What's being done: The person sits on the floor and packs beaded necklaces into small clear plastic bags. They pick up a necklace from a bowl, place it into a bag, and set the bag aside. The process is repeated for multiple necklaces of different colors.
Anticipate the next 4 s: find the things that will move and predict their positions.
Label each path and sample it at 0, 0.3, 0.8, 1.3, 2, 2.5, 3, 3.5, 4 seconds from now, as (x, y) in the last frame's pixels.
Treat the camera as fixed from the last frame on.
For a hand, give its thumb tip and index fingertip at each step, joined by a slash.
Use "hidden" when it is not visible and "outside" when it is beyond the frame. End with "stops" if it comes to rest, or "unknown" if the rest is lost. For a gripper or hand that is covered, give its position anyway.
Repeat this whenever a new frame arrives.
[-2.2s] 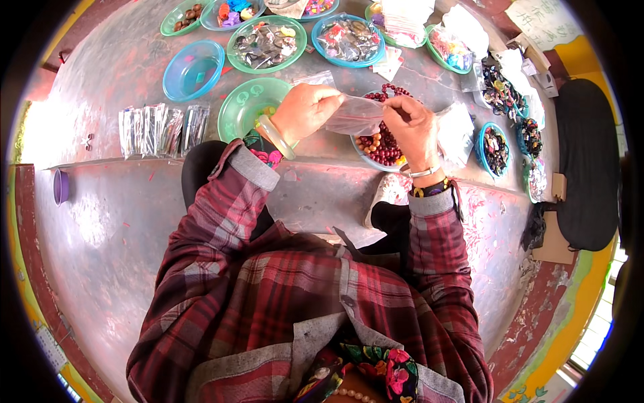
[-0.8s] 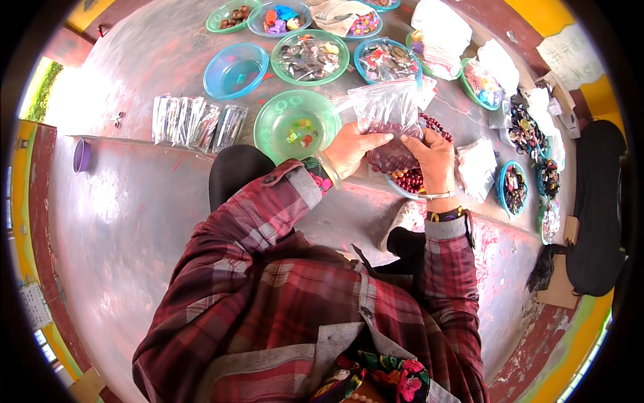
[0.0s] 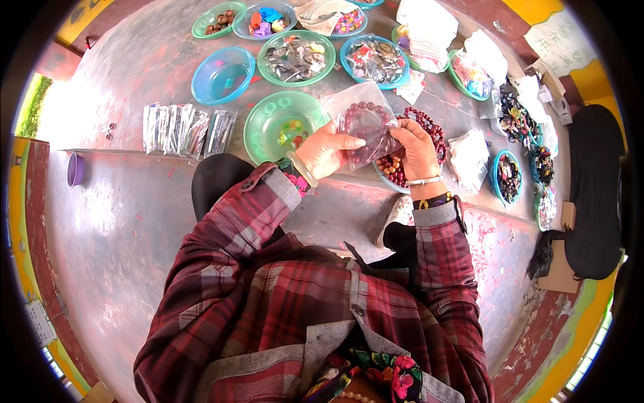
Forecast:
clear plastic bag with dark red beads: (362, 124) (364, 125) (376, 123) (374, 128) (370, 133) (374, 133) (363, 134) (318, 112) (301, 131)
left hand: (361, 139)/(368, 116) (360, 129)/(366, 116) (366, 142)/(375, 122) (362, 147)/(371, 138) (362, 134)/(367, 127) (354, 112)/(369, 118) (339, 99)/(358, 101) (297, 94)/(304, 86) (285, 106)/(301, 111)
right hand: (394, 128)/(393, 125) (392, 129)/(388, 123) (399, 125)/(401, 117) (391, 132)/(392, 122) (380, 143)/(383, 124) (388, 145)/(388, 129) (381, 146)/(375, 138) (371, 143)/(365, 136) (373, 146)/(367, 143)

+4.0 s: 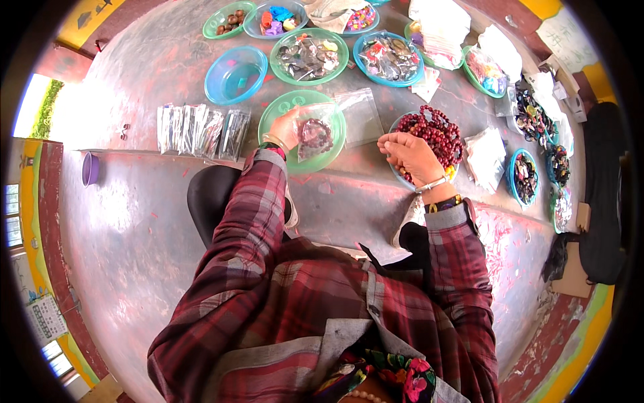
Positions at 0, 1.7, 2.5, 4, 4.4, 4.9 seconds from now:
clear plastic bag with dark red beads: (314, 131) (299, 122) stops
clear zip bag: (359, 117) (359, 117) (359, 117) (375, 128) (383, 134) (395, 119)
left hand: (296, 106)/(313, 110) (304, 77)/(313, 81) (308, 79)/(316, 85) (364, 124)/(373, 124) (371, 139)/(379, 133) (390, 126)/(392, 130)
right hand: (386, 145)/(381, 143) (479, 142)/(479, 141) (355, 139)/(355, 139) (421, 140)/(425, 108) (404, 147)/(400, 143) (402, 132)/(403, 134)

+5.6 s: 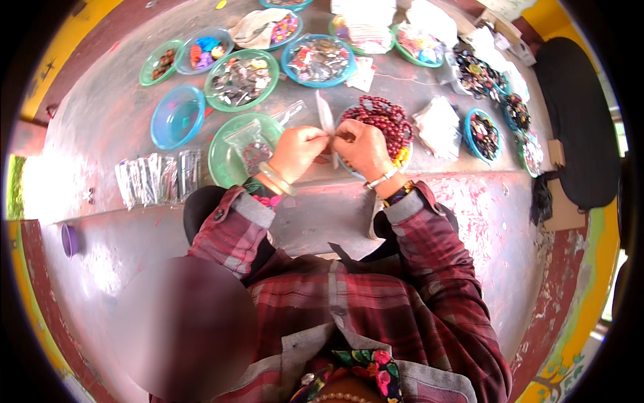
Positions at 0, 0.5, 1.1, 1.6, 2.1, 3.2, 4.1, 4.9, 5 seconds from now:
clear zip bag: (327, 124) (322, 128) (326, 135) (320, 142) (328, 151) (316, 147) (324, 155) (310, 136) (312, 135)
dark red bead loop: hidden hidden hidden hidden hidden (381, 118) (334, 145) hidden hidden
left hand: (326, 137)/(330, 139) (315, 132)/(320, 133) (317, 139)/(322, 142) (314, 137)/(313, 122) (313, 144)/(320, 137) (306, 133)/(300, 138) (327, 135)/(325, 135) (305, 116)/(305, 125) (305, 117)/(305, 125)
right hand: (336, 139)/(339, 137) (341, 130)/(344, 128) (345, 132)/(346, 130) (337, 142)/(341, 142) (346, 144)/(349, 144) (392, 114)/(396, 115) (334, 148)/(341, 143) (379, 117)/(382, 112) (374, 128)/(376, 126)

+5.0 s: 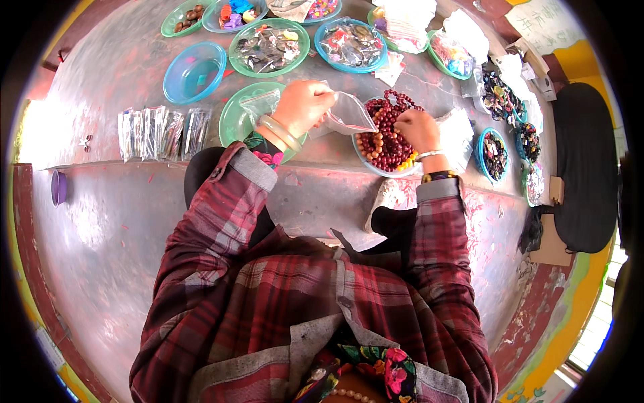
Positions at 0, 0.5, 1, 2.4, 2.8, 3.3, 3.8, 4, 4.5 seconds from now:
clear zip bag: (348, 114) (338, 114) (335, 124) (328, 118) (331, 107) (337, 96) (349, 97) (326, 96) (261, 115)
dark red bead loop: hidden hidden hidden hidden hidden (336, 125) (345, 128) (329, 118) (268, 134)
light brown bead loop: (370, 144) (367, 146) (382, 105) (349, 115) (352, 107) (357, 93) (356, 98) (335, 96) (263, 112)
left hand: (337, 95)/(334, 104) (334, 96)/(330, 105) (337, 106)/(333, 114) (337, 97)/(337, 107) (330, 80)/(333, 89) (326, 75)/(342, 78) (338, 96)/(350, 89) (317, 81)/(329, 74) (248, 104)/(255, 97)
right hand: (396, 122)/(398, 121) (376, 131)/(377, 133) (405, 107)/(407, 99) (363, 110)/(374, 91) (340, 128)/(343, 105) (370, 99)/(367, 82) (370, 95)/(365, 87) (390, 90)/(390, 80) (532, 388)/(559, 382)

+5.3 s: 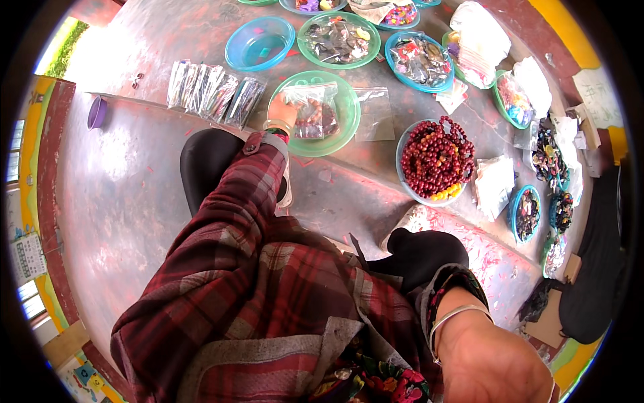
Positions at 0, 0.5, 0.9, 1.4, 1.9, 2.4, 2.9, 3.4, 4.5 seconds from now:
clear zip bag: (374, 114) (374, 114) (374, 114) (374, 118) (385, 128) (420, 90) (443, 100) (434, 120) (413, 114)
left hand: (294, 102)/(293, 97) (333, 97)/(330, 97) (366, 90)/(363, 87) (367, 93)/(366, 90) (383, 99)/(385, 96) (397, 93)/(395, 87) (414, 118)/(427, 102) (416, 121)/(424, 113) (407, 112)/(408, 111)

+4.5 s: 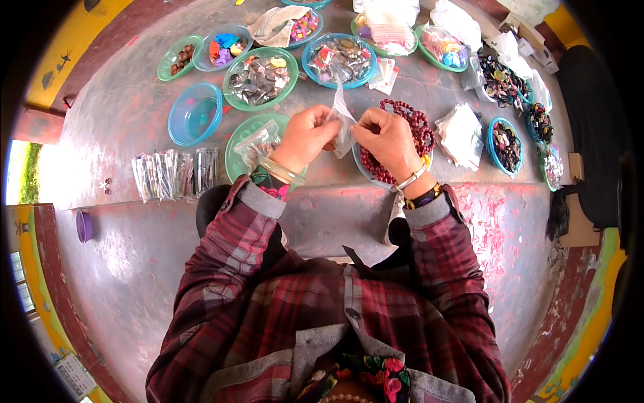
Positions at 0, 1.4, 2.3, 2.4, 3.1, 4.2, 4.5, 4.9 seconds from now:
clear zip bag: (341, 123) (330, 138) (346, 149) (347, 149) (351, 147) (342, 144) (340, 147) (351, 149)
dark red bead loop: hidden (386, 146) (367, 140) (367, 140) (356, 152) hidden hidden hidden
large-bead red loop: hidden hidden hidden hidden hidden (400, 137) (399, 132) (375, 125)
left hand: (337, 122)/(339, 120) (325, 120)/(319, 121) (345, 131)/(341, 137) (346, 131)/(342, 137) (348, 128)/(347, 134) (337, 125)/(333, 134) (340, 127)/(335, 137) (343, 130)/(343, 140)
right hand: (359, 127)/(367, 128) (389, 148)/(390, 146) (379, 130)/(380, 125) (378, 130)/(379, 126) (379, 131)/(375, 124) (410, 134)/(412, 130) (412, 125)/(414, 120) (396, 116)/(395, 111)

